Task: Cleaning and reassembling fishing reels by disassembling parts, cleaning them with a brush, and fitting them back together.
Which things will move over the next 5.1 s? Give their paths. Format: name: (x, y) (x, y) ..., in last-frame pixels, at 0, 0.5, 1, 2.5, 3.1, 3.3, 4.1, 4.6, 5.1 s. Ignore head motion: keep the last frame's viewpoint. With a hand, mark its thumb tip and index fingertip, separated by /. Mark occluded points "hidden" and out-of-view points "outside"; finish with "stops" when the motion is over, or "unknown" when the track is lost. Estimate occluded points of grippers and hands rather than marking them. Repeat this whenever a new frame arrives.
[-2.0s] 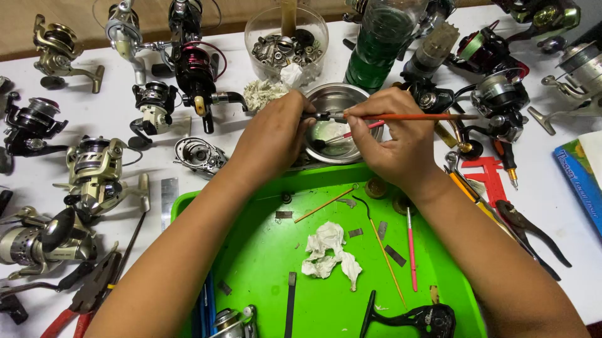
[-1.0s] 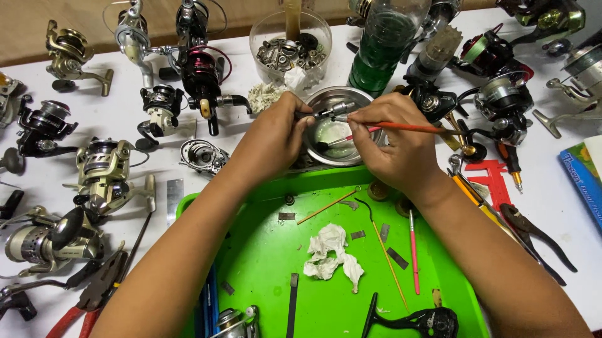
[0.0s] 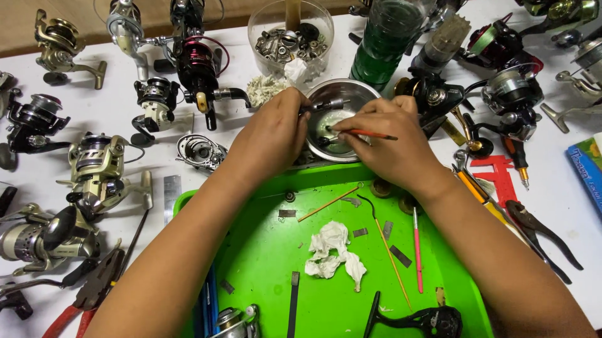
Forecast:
metal reel crank handle: (318, 107) (320, 113) (323, 113) (322, 116) (324, 114) stops
orange-handled paintbrush: (364, 133) (405, 110) (391, 119) (384, 119) (395, 115) (398, 111) (405, 111) (399, 117) (408, 104)
left hand: (307, 117)/(306, 104) (312, 121)/(305, 115) (314, 123)/(303, 119) (309, 127)/(305, 122) (314, 125)/(306, 120) (314, 125)/(308, 123) stops
right hand: (346, 136)/(341, 131) (353, 109)/(351, 104) (350, 113)/(348, 110) (346, 118)/(342, 118) (349, 114)/(345, 112) (349, 112)/(345, 112) (346, 112)/(355, 110) (347, 114)/(358, 111) (347, 110)/(352, 105)

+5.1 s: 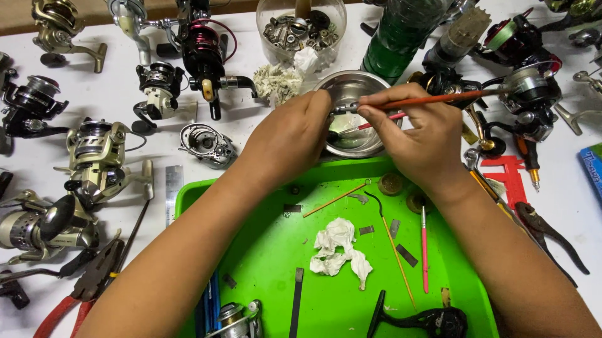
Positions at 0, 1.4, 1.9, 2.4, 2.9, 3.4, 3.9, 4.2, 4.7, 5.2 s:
orange-handled paintbrush: (425, 100) (432, 101) (446, 86) (390, 114) (379, 121) (409, 107) (409, 106) (409, 108) (407, 105) (411, 98)
pink-handled paintbrush: (364, 127) (364, 127) (364, 127) (364, 127) (383, 102) stops
left hand: (321, 120)/(319, 116) (315, 118)/(306, 111) (323, 113)/(310, 109) (316, 116)/(312, 111) (314, 117)/(311, 111) (318, 119)/(320, 110) (324, 117)/(326, 110) (327, 118)/(329, 110) (325, 114)/(325, 116) (324, 111)/(329, 111)
right hand: (360, 104)/(366, 99) (373, 100)/(373, 96) (381, 92)/(386, 91) (361, 120)/(355, 117) (352, 131)/(350, 128) (360, 109)/(359, 106) (363, 105)/(361, 103) (364, 106)/(361, 104) (365, 105)/(364, 104) (367, 99)/(369, 99)

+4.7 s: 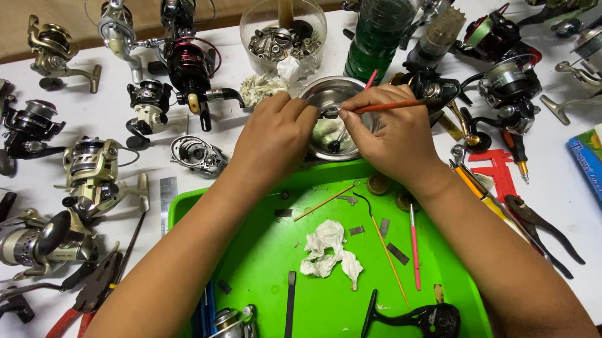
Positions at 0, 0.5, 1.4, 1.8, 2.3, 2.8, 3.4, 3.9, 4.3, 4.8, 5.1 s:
metal reel crank handle: (327, 112) (327, 110) (312, 112) (313, 114) (311, 112) (305, 108) (291, 101) (284, 96) (305, 100) (308, 103) (313, 105)
orange-handled paintbrush: (384, 106) (387, 100) (389, 108) (386, 119) (385, 122) (396, 106) (419, 98) (399, 103) (417, 109) (399, 120) (397, 121)
left hand: (308, 120)/(309, 121) (307, 117)/(312, 116) (301, 120)/(303, 108) (304, 126)/(304, 111) (306, 125)/(306, 109) (304, 117)/(304, 104) (295, 103)/(299, 95) (290, 97)/(298, 83) (298, 104)/(305, 92) (306, 109)/(310, 95) (309, 116)/(317, 101)
right hand: (344, 108)/(342, 108) (346, 103)/(347, 103) (338, 111)/(340, 105) (344, 114)/(340, 115) (345, 114)/(341, 116) (347, 104)/(346, 102) (358, 97)/(361, 95) (348, 103)/(349, 101) (351, 101)/(356, 101) (345, 106)/(347, 109) (345, 106)/(346, 108)

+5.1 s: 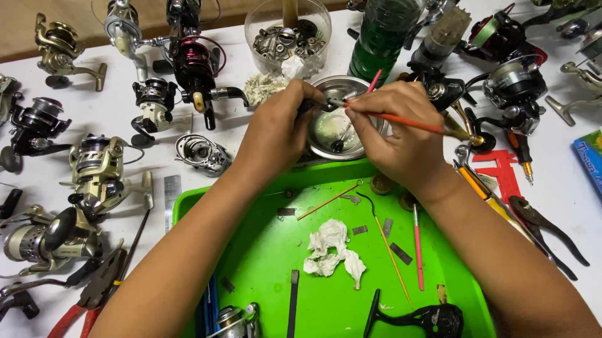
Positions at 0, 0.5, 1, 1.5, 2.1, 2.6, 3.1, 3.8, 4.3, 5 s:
metal reel crank handle: (318, 104) (318, 104) (305, 99) (323, 100) (314, 104) (306, 104) (306, 107) stops
orange-handled paintbrush: (403, 120) (410, 118) (414, 107) (426, 103) (416, 111) (404, 89) (382, 97) (408, 110) (402, 111) (401, 114)
left hand: (314, 115)/(322, 100) (309, 115)/(319, 99) (297, 100)/(300, 84) (308, 111)/(313, 103) (316, 121)/(320, 89) (312, 114)/(310, 95) (310, 116)/(312, 99) (314, 120)/(315, 102) (313, 120)/(312, 101) (316, 116)/(315, 99)
right hand: (351, 105)/(351, 108) (356, 100)/(360, 103) (360, 97)/(365, 98) (363, 93)/(365, 93) (352, 101)/(359, 102) (359, 96)/(362, 97) (345, 112)/(345, 111) (352, 104)/(357, 103) (349, 108)/(349, 94) (349, 106)/(358, 111)

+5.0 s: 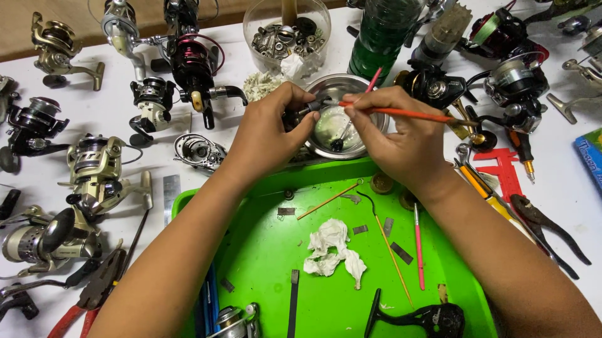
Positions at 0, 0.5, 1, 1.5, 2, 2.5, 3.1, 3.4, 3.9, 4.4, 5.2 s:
metal reel crank handle: (309, 108) (310, 106) (311, 107) (311, 105) (313, 105) (314, 106) (323, 111) (325, 110) (323, 114) (318, 111) (319, 117)
orange-handled paintbrush: (401, 113) (404, 116) (403, 119) (410, 110) (420, 101) (419, 99) (384, 94) (372, 100) (381, 90) (391, 103) (361, 125)
left hand: (315, 114)/(314, 97) (314, 113)/(314, 98) (316, 115)/(315, 98) (316, 112)/(315, 96) (318, 115)/(315, 96) (318, 116)/(316, 98) (311, 130)/(316, 116) (311, 127)/(314, 117) (313, 126)/(313, 117) (315, 123)/(320, 101) (316, 124)/(316, 110)
right hand: (349, 105)/(358, 109) (347, 106)/(354, 111) (355, 107)/(357, 112) (362, 100)/(364, 104) (363, 95)/(369, 99) (357, 96)/(366, 97) (352, 107)/(355, 102) (349, 113)/(349, 105) (354, 108)/(358, 96) (365, 88)/(380, 64) (402, 83)/(413, 55)

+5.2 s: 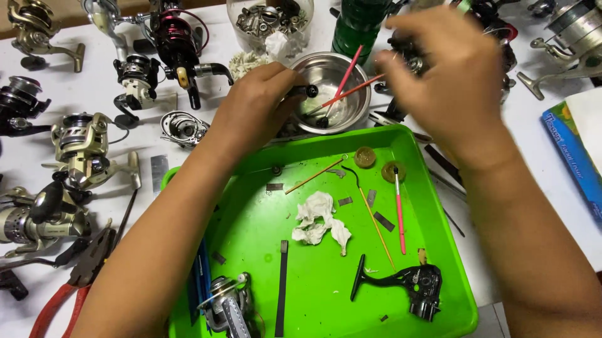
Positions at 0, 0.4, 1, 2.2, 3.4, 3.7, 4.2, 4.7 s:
metal reel crank handle: (303, 91) (297, 87) (286, 77) (275, 67) (285, 49) (279, 43) (291, 45) (299, 59)
crumpled white tissue: (320, 220) (320, 220) (320, 220) (316, 80) (308, 41) (313, 36) (320, 47) (338, 55)
left hand: (300, 98)/(299, 84) (301, 95)/(300, 83) (287, 79)/(287, 64) (278, 64)/(280, 67) (261, 48)/(265, 49) (282, 57)/(282, 55) (290, 63)/(287, 55) (293, 72)/(294, 64)
right hand: (379, 53)/(388, 24) (309, 105)/(307, 79) (334, 99)/(335, 85) (322, 75)/(315, 61) (315, 53)/(305, 51) (310, 60)/(310, 52) (301, 61)/(310, 47) (339, 64)/(337, 83)

